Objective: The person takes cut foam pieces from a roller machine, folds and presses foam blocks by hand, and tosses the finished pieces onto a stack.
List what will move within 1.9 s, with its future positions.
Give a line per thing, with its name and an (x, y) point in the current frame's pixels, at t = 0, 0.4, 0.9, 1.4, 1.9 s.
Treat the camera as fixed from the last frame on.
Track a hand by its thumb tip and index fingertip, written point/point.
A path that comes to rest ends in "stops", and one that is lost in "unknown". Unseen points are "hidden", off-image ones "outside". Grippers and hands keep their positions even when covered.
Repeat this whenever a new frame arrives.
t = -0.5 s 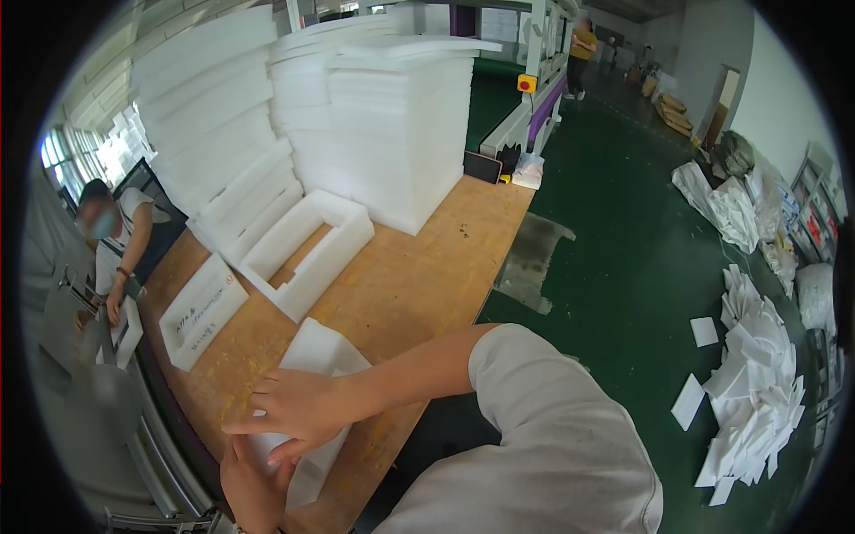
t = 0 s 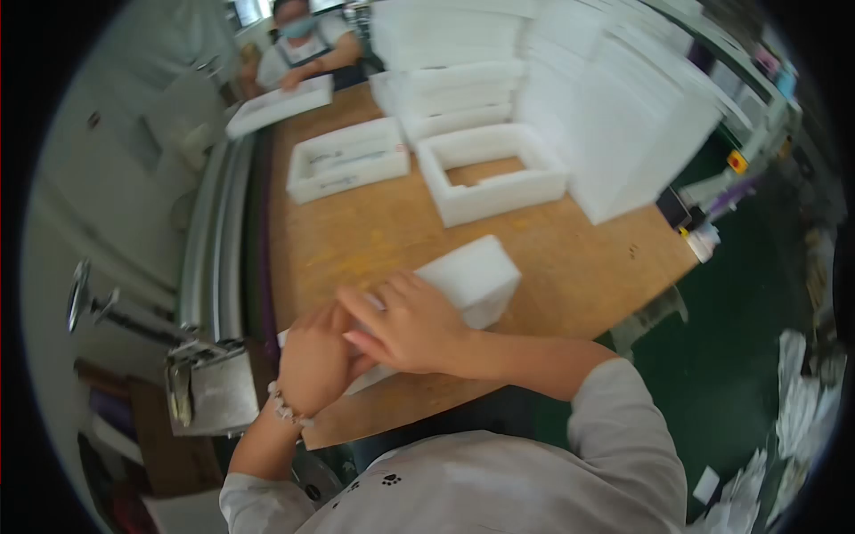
white foam block: (414, 314) (393, 324) stops
left hand: (376, 355)/(355, 312) (381, 361)/(353, 306) (385, 358)/(357, 301) (371, 359)/(351, 303) (351, 370)/(317, 319)
right hand: (353, 340)/(343, 295) (395, 360)/(347, 295) (395, 361)/(340, 298) (427, 337)/(377, 275) (473, 322)/(434, 240)

